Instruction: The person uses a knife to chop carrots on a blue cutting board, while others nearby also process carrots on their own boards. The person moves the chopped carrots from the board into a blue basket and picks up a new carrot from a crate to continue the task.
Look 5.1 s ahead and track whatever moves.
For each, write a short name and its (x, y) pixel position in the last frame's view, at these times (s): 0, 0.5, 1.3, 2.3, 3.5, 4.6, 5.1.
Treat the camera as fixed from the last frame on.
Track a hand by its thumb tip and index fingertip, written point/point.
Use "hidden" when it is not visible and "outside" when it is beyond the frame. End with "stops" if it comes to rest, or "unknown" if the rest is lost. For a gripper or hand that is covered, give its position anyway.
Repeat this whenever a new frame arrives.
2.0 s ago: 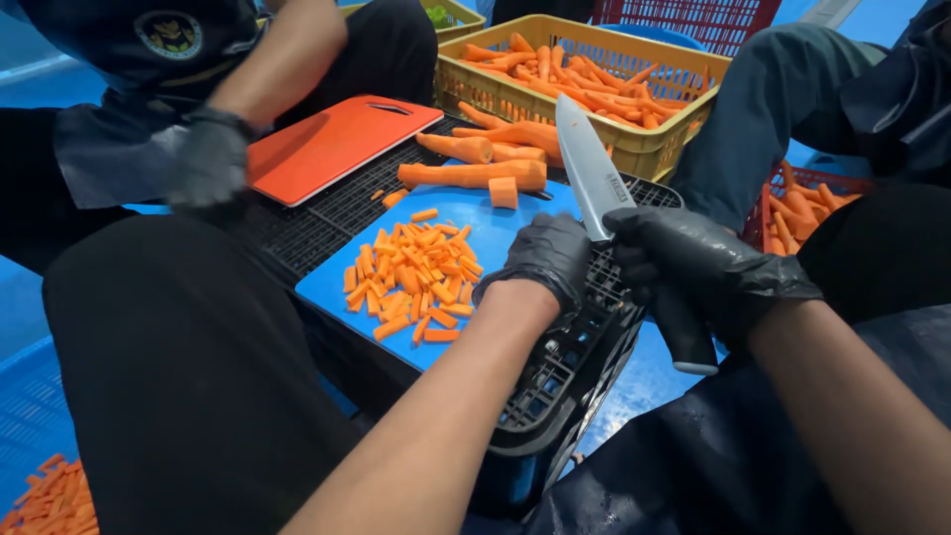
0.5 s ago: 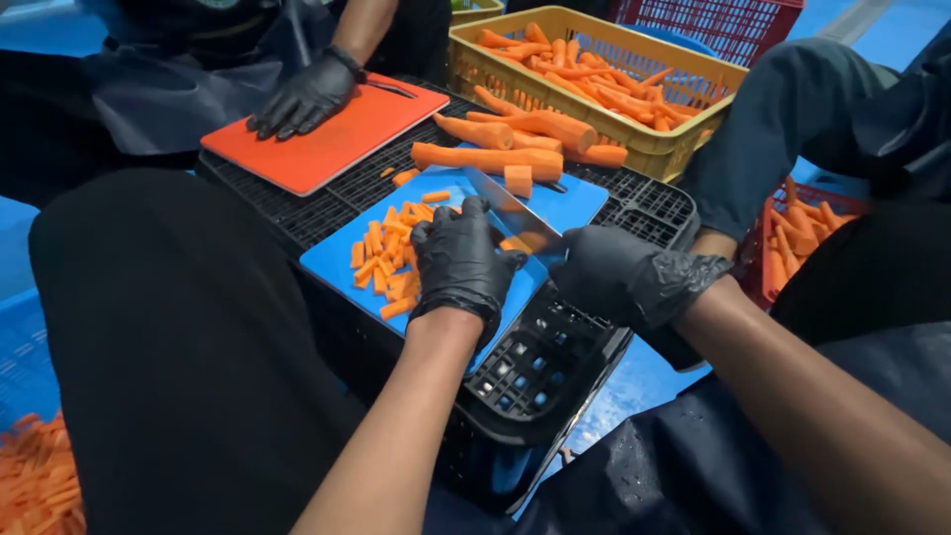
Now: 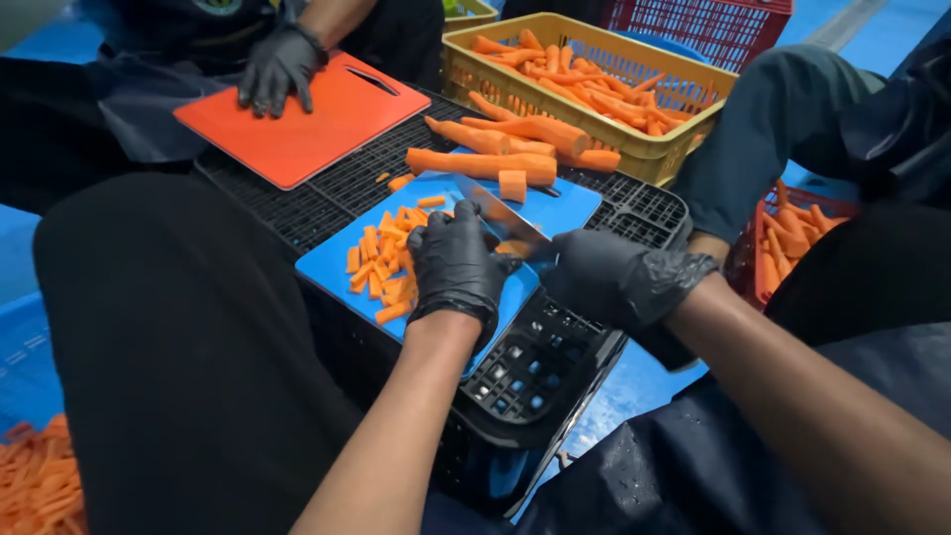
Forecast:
chef's knife with black handle: (541, 248) (545, 250) (557, 254) (560, 241) (545, 251) (592, 217) (603, 226)
left hand: (519, 257)/(477, 210) (516, 259)/(474, 199) (521, 255)/(477, 210) (517, 235)/(479, 186) (516, 252)/(487, 198) (533, 240)/(525, 226) (518, 177)/(509, 166)
right hand: (530, 262)/(516, 274) (551, 277)/(523, 260) (557, 279)/(571, 268) (553, 259)/(574, 258) (535, 256)/(562, 282) (578, 221)/(585, 219) (629, 257)/(614, 278)

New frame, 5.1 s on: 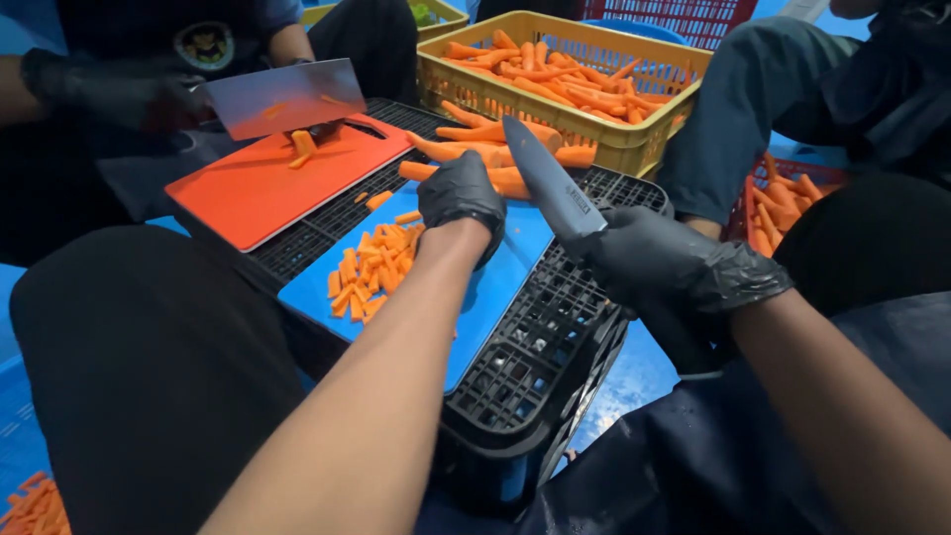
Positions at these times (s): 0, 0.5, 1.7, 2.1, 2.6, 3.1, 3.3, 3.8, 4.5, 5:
chef's knife with black handle: (581, 226) (574, 240) (556, 245) (554, 242) (537, 240) (531, 249) (525, 247) (535, 248) (523, 244) (515, 230)
long peeled carrot: (483, 177) (483, 177) (483, 177) (483, 177) (483, 177) (483, 177) (483, 177) (488, 173) (457, 177) (457, 177)
short thick carrot chunk: (490, 210) (496, 222) (511, 256) (516, 254) (513, 257) (517, 255) (509, 243) (508, 241) (501, 248) (496, 249)
left hand: (490, 185)/(481, 175) (499, 229)/(502, 214) (517, 222)/(492, 223) (512, 222)/(487, 228) (518, 228)/(490, 239) (516, 224)/(490, 228) (508, 207)/(483, 219) (447, 175)/(439, 177) (498, 219)/(465, 231) (497, 227)/(462, 237)
right hand: (609, 255)/(598, 276) (587, 263)/(589, 270) (552, 259)/(558, 264) (552, 263)/(560, 268) (548, 277)/(563, 276) (544, 302)/(556, 294) (529, 280)/(545, 267) (538, 281)/(560, 273) (524, 269)/(529, 270) (523, 252)/(548, 267)

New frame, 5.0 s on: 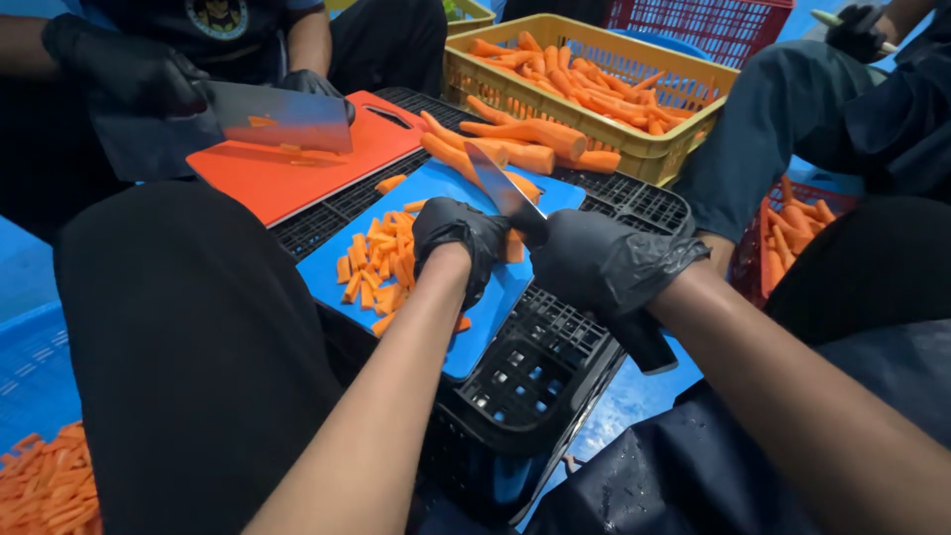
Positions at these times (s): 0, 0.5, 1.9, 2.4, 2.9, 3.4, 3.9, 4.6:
chef's knife with black handle: (532, 226) (534, 223) (529, 254) (557, 286) (565, 267) (602, 265) (619, 270) (585, 289)
blue cutting board: (441, 260) (441, 260) (444, 260) (480, 286) stops
short thick carrot chunk: (513, 244) (506, 238) (543, 274) (543, 274) (543, 274) (554, 258) hidden hidden
left hand: (515, 222)/(478, 230) (504, 209)/(484, 238) (406, 166)/(382, 199) (443, 189)/(408, 211) (493, 228)/(495, 191) (566, 273)/(557, 242) (552, 228)/(542, 213) (557, 246)/(535, 224)
right hand: (539, 248)/(563, 264) (538, 248)/(560, 266) (560, 301)/(567, 296) (557, 333)/(583, 359) (568, 291)/(573, 293) (606, 283)/(618, 301) (614, 284)/(621, 302) (573, 310)/(585, 324)

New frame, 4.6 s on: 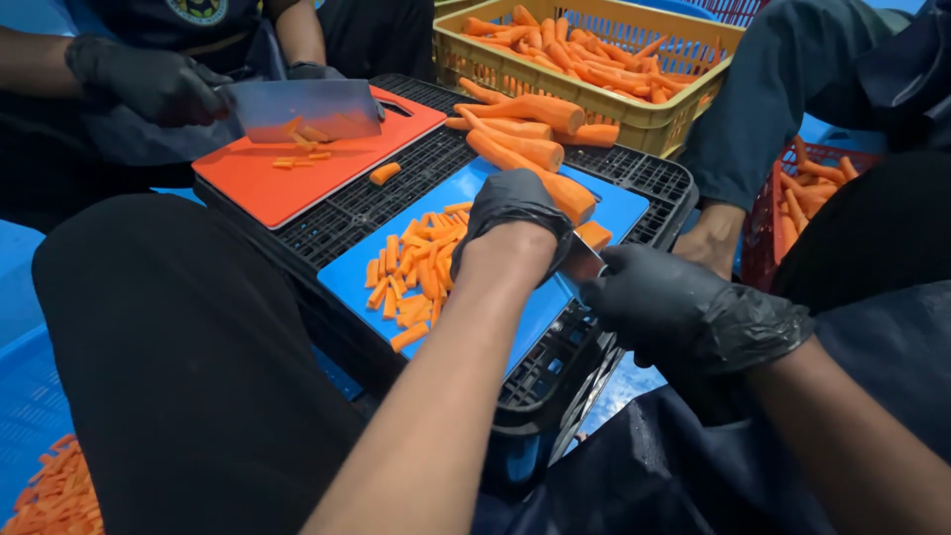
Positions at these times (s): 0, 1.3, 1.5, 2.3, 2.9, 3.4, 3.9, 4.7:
chef's knife with black handle: (588, 269) (595, 269) (595, 271) (601, 272) (597, 258) (589, 252) (572, 261) (571, 259)
short thick carrot chunk: hidden (542, 228) (539, 234) (528, 238) (531, 241) (527, 241) (529, 237) (520, 243)
left hand: (558, 226)/(535, 204) (541, 240)/(534, 190) (541, 250)/(552, 186) (519, 255)/(535, 197) (544, 257)/(509, 180) (544, 253)/(494, 173) (538, 260)/(488, 195) (528, 266)/(480, 202)
right hand: (577, 290)/(590, 304) (612, 285)/(607, 294) (619, 291)/(612, 316) (624, 277)/(624, 291) (584, 281)/(593, 278) (591, 274)/(606, 274) (570, 292)/(587, 304) (560, 288)/(562, 294)

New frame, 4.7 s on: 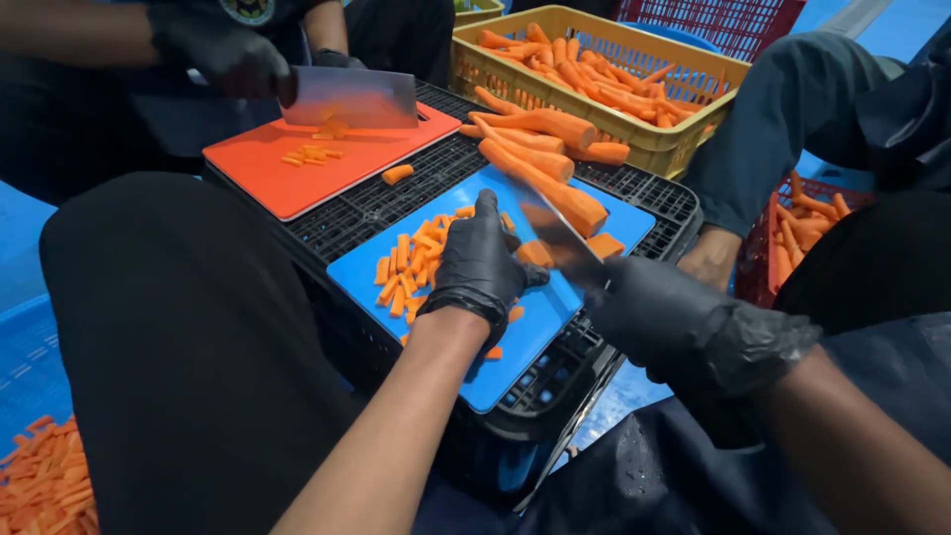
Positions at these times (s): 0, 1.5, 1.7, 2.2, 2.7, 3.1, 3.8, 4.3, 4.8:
chef's knife with black handle: (587, 272) (614, 255) (628, 248) (636, 256) (601, 262) (602, 255) (579, 251) (634, 208) (661, 212)
short thick carrot chunk: (535, 254) (553, 249) (563, 243) (552, 234) (550, 246) (553, 247) (544, 245) (549, 232) hidden
left hand: (542, 276)/(499, 212) (505, 220)/(476, 156) (566, 251)/(549, 213) (560, 248)/(538, 217) (552, 258)/(529, 199) (551, 258)/(518, 207) (546, 255)/(512, 204) (573, 248)/(536, 204) (537, 218)/(532, 206)
right hand: (575, 299)/(576, 306) (645, 317)/(659, 351) (624, 251)/(630, 272) (628, 266)/(638, 288) (600, 287)/(614, 301) (597, 289)/(608, 300) (584, 293)/(568, 275) (620, 220)/(639, 242) (645, 219)/(658, 236)

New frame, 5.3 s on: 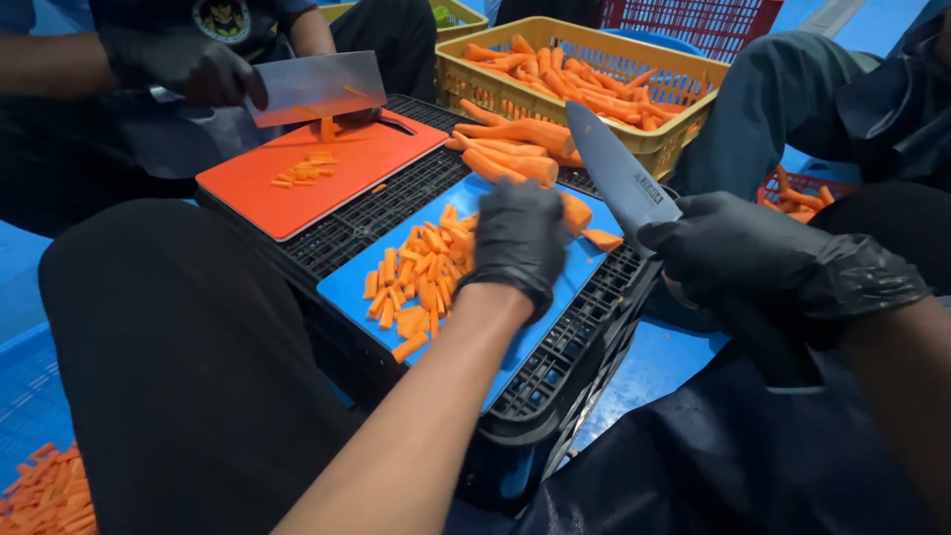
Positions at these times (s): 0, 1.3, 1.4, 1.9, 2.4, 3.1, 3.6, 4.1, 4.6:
chef's knife with black handle: (649, 218) (603, 257) (603, 268) (599, 276) (590, 278) (591, 275) (581, 281) (579, 281) (573, 283)
flat carrot slice: (602, 239) (537, 261) (537, 265) (527, 268) (534, 268) stops
left hand: (559, 217)/(561, 209) (546, 270)/(528, 223) (543, 266)/(522, 220) (552, 273)/(507, 226) (546, 274)/(517, 226) (547, 272)/(511, 229) (543, 274)/(509, 230) (540, 275)/(504, 231) (542, 268)/(502, 220)
right hand: (640, 236)/(658, 244) (582, 268)/(596, 276) (589, 274)/(602, 292) (592, 289)/(613, 296) (586, 298)/(610, 302) (591, 295)/(595, 296) (598, 310)/(607, 327) (586, 306)/(596, 323) (566, 313)/(588, 328)

